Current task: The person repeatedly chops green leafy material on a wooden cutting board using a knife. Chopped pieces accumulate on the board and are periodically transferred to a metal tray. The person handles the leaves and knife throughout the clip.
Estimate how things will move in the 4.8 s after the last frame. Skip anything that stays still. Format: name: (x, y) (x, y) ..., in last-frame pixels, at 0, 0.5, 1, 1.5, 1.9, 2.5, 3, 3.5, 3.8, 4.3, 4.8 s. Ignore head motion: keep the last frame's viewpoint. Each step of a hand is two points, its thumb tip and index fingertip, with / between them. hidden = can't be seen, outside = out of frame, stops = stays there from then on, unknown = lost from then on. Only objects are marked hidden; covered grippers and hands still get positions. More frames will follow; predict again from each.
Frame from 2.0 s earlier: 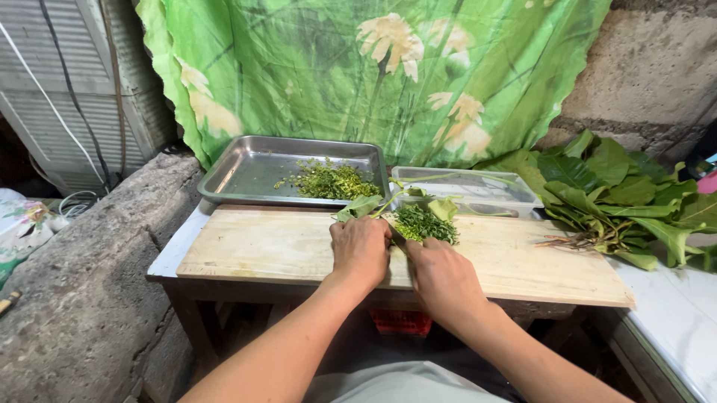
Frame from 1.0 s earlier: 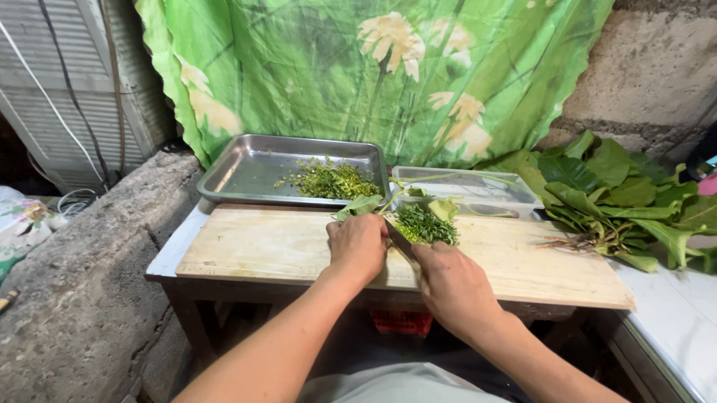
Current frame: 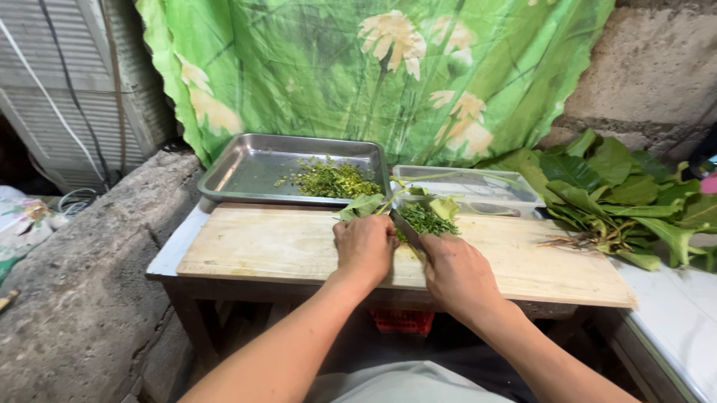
left hand: (395, 240)/(393, 240) (390, 245)/(393, 241) (383, 244)/(392, 238) (385, 237)/(390, 237) (388, 239)/(393, 240) (382, 246)/(389, 238) (390, 244)/(395, 237) (387, 238)/(395, 238) stops
right hand: (427, 255)/(422, 245) (425, 260)/(423, 254) (424, 267)/(421, 259) (426, 271)/(420, 256) (431, 266)/(423, 248) (426, 260)/(423, 244) (429, 267)/(424, 255) (431, 263)/(424, 249) (423, 257)/(420, 251) (419, 256)/(417, 251) (418, 260)/(414, 248)

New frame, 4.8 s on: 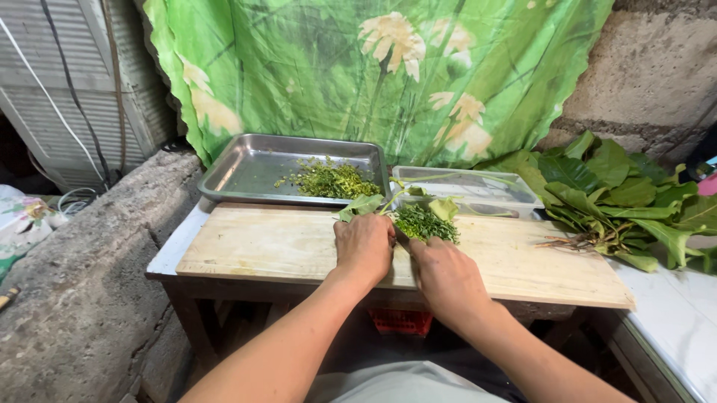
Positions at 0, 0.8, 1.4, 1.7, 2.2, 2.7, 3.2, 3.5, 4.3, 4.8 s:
right hand: (418, 261)/(414, 249) (429, 258)/(423, 243) (421, 256)/(415, 246) (430, 267)/(424, 252) (428, 264)/(424, 252) (425, 258)/(419, 248) (423, 264)/(421, 257) (432, 265)/(426, 254) (421, 265)/(419, 255) (430, 271)/(425, 259)

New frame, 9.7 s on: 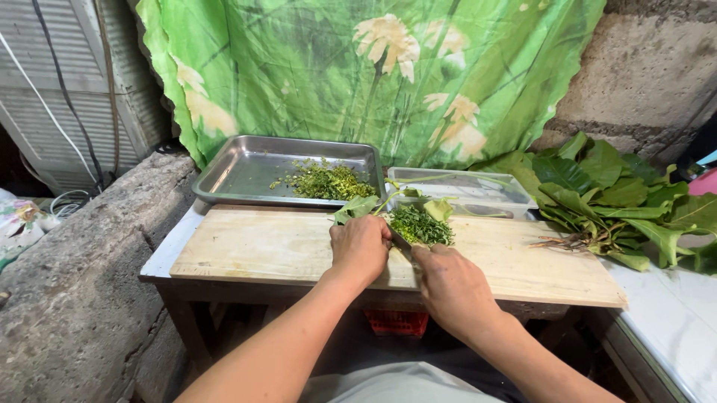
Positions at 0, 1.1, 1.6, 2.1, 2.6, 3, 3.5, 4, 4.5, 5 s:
right hand: (424, 271)/(417, 256) (424, 270)/(422, 259) (421, 261)/(414, 249) (415, 257)/(409, 250) (423, 271)/(418, 261) (420, 260)/(414, 246) (419, 259)/(413, 246) (424, 276)/(417, 258) (422, 272)/(417, 262) (427, 276)/(421, 264)

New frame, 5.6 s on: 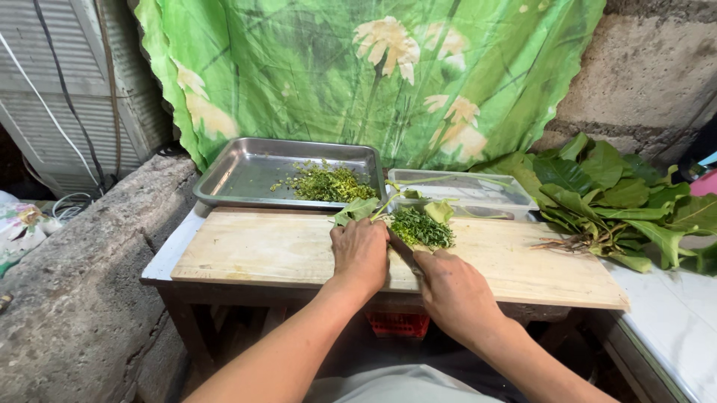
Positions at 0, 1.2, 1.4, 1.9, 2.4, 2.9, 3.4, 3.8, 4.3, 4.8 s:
kitchen knife: (402, 249) (398, 247) (397, 238) (394, 243) (396, 245) (409, 247) (416, 243) (414, 237) (414, 243) (421, 240)
green leaf with long stem: (398, 195) (398, 195) (398, 195) (398, 195) (398, 195) (398, 195) (409, 191) (412, 186) (384, 143) (368, 247)
left hand: (377, 254)/(383, 243) (376, 249)/(379, 241) (378, 243)/(385, 240) (373, 253)/(380, 243) (376, 254)/(376, 236) (381, 214)/(382, 200) (394, 207)/(393, 198) (396, 185)/(400, 180) (358, 134)/(364, 129) (347, 243)/(351, 238)
right hand: (424, 276)/(420, 261) (417, 274)/(414, 263) (418, 260)/(410, 245) (412, 262)/(409, 256) (413, 267)/(410, 261) (430, 269)/(421, 252) (433, 263)/(424, 245) (437, 260)/(425, 244) (430, 261)/(428, 254) (443, 266)/(436, 246)

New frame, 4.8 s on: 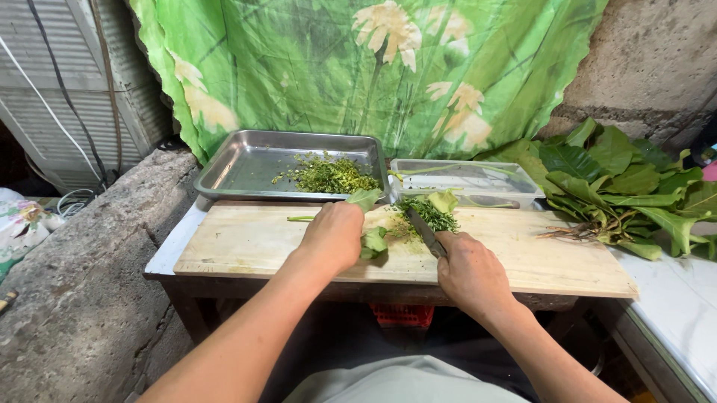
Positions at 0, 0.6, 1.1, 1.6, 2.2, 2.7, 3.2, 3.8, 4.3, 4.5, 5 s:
kitchen knife: (423, 232) (430, 232) (409, 226) (408, 242) (410, 238) (412, 232) (416, 228) (418, 231) (417, 233) (414, 226) (413, 227)
green leaf with long stem: (370, 240) (379, 199) (383, 238) (390, 248) (321, 269) (322, 267) (325, 264) (326, 262) (322, 262) stops
left hand: (348, 235)/(352, 231) (358, 225)/(367, 226) (361, 221)/(363, 221) (369, 235)/(385, 232) (382, 238)/(381, 237) (395, 247)/(394, 240) (397, 234)/(401, 232) stops
right hand: (446, 258)/(439, 237) (451, 256)/(443, 238) (430, 261)/(423, 235) (432, 267)/(424, 255) (431, 259)/(423, 249) (433, 260)/(426, 243) (440, 257)/(430, 238) (440, 260)/(431, 241) (440, 262)/(430, 241) (433, 246)/(425, 233) (431, 251)/(422, 238)

